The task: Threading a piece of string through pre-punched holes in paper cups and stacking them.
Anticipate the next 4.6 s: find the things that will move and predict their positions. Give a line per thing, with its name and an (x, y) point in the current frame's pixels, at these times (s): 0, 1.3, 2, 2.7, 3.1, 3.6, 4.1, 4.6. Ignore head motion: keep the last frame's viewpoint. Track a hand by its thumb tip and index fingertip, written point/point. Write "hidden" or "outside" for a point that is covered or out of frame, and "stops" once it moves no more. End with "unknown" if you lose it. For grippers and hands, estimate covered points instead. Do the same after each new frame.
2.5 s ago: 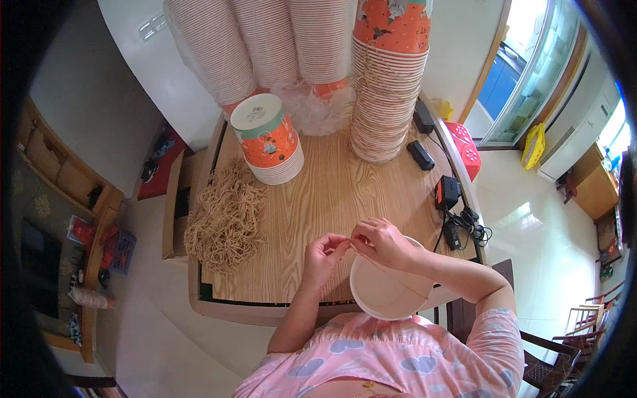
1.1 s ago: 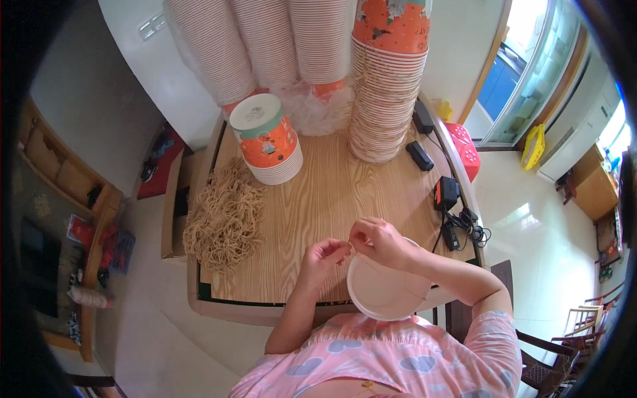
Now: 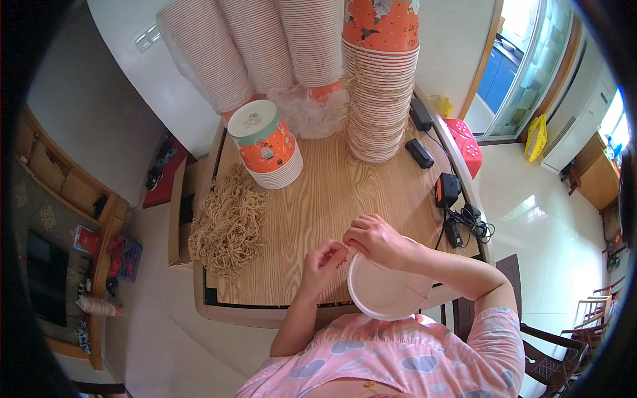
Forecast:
orange patterned paper cup: (389, 284) (391, 270) (393, 269) (394, 269) (395, 268) (398, 268) (399, 276) (398, 280)
piece of tan string: (380, 273) (381, 227) (380, 222) (401, 242) (401, 231) (406, 233) (402, 226) (400, 236)
left hand: (343, 250)/(344, 252) (370, 249)/(367, 239) (376, 248)/(369, 232) (375, 230)/(375, 228) (373, 234)/(374, 232) (379, 237)/(381, 234) (375, 249)/(373, 248) (369, 250)/(371, 247)
right hand: (350, 247)/(350, 242) (379, 225)/(377, 226) (386, 218)/(386, 222) (388, 223)/(387, 227) (414, 226)/(416, 232) (420, 233)/(422, 240) (429, 212)/(426, 208) (400, 227)/(397, 225)

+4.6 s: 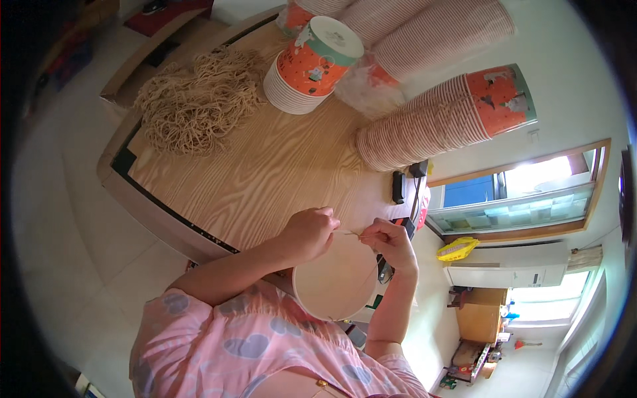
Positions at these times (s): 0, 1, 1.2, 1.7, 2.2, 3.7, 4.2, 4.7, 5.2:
piece of tan string: (364, 243) (364, 269) (363, 271) stops
left hand: (329, 234)/(331, 233) (357, 225)/(352, 226) (357, 228)/(354, 229) (353, 232)/(350, 232) (351, 230)/(349, 230) (351, 238)/(347, 239) (355, 239)/(355, 234) (350, 243)/(346, 238) (351, 246)/(351, 239)

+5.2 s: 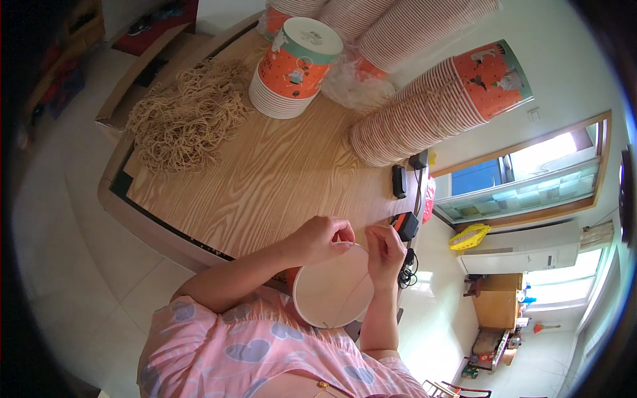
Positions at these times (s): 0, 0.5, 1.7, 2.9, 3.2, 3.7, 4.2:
orange patterned paper cup: (331, 285) (332, 282) (343, 231) (571, 103) (550, 70) (515, 69) (505, 72)
piece of tan string: (365, 276) (368, 273) (383, 258) hidden hidden hidden hidden
left hand: (348, 247)/(348, 240) (342, 241)/(345, 237) (315, 211)/(326, 208) (302, 187)/(300, 183) stops
right hand: (370, 232)/(370, 230) (372, 222)/(374, 221) (386, 264)/(389, 263) (603, 152)/(608, 146) (584, 101)/(585, 96) (551, 97)/(554, 89) (542, 96)/(543, 85)

